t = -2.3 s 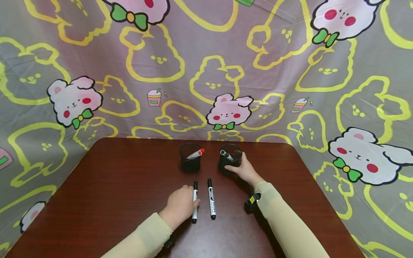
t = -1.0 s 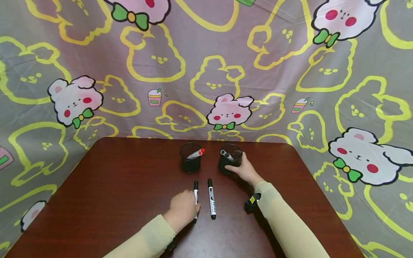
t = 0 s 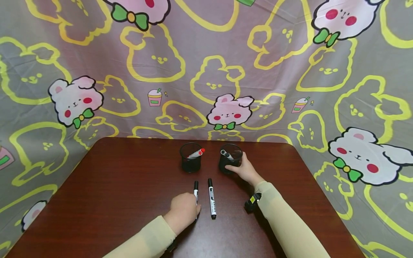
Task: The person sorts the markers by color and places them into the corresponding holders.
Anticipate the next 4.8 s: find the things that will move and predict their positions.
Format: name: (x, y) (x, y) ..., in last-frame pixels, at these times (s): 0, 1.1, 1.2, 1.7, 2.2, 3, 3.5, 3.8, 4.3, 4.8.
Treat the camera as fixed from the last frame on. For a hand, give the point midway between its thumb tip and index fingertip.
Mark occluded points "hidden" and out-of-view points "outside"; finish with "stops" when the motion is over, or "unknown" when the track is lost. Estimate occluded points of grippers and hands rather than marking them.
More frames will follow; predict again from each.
white marker with black cap: (196, 201) (194, 198) (193, 198) (190, 192) (188, 188) (190, 183) (191, 183) (191, 182) (192, 182) (194, 179)
left hand: (196, 209) (190, 208) (189, 207) (185, 196) (186, 189) (187, 184) (187, 182) (188, 181) (188, 180) (190, 177)

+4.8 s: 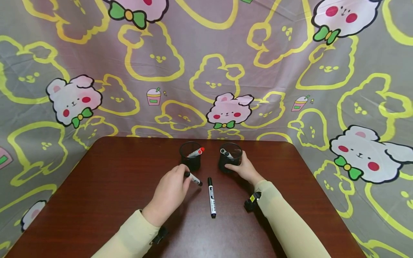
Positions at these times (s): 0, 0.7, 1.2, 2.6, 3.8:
white marker with black cap: (193, 178) (203, 163) (216, 154) (227, 154) (229, 153)
left hand: (189, 176) (200, 163) (211, 156) (226, 155) (228, 151)

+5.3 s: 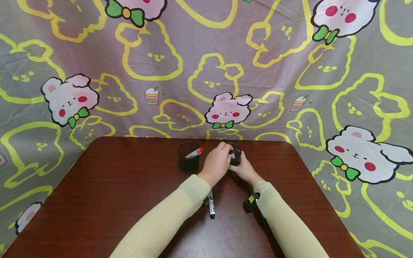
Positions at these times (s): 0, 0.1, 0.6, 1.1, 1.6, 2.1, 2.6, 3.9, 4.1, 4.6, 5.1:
left hand: (232, 152) (232, 153) (231, 153) (230, 154) (229, 155) (229, 154) (229, 153) (216, 163) (214, 166) (213, 177) (214, 186)

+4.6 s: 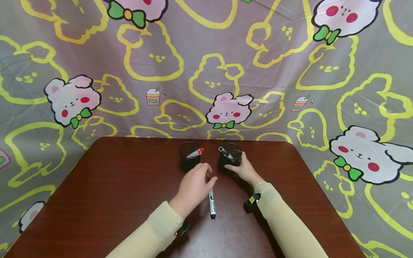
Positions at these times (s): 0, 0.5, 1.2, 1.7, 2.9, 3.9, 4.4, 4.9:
left hand: (214, 177) (215, 186) (214, 196) (214, 204) (215, 212) (217, 216) (218, 215) (221, 210)

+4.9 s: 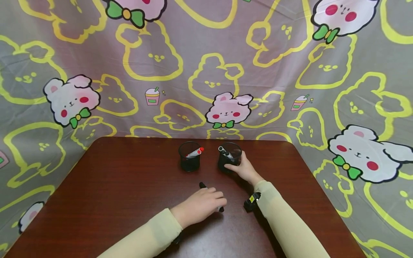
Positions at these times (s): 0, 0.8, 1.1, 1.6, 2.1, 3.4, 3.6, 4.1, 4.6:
white marker with black cap: (212, 197) (206, 186) (202, 182) (198, 178) (195, 176) (203, 171) (206, 167) (211, 159) (218, 156)
left hand: (221, 209) (217, 193) (214, 188) (210, 182) (204, 181) (200, 172) (202, 167) (207, 161) (214, 159)

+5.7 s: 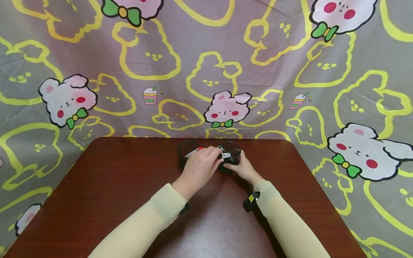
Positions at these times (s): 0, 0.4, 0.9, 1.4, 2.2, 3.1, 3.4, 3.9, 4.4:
left hand: (222, 158) (226, 158) (228, 157) (229, 153) (231, 150) (232, 153) stops

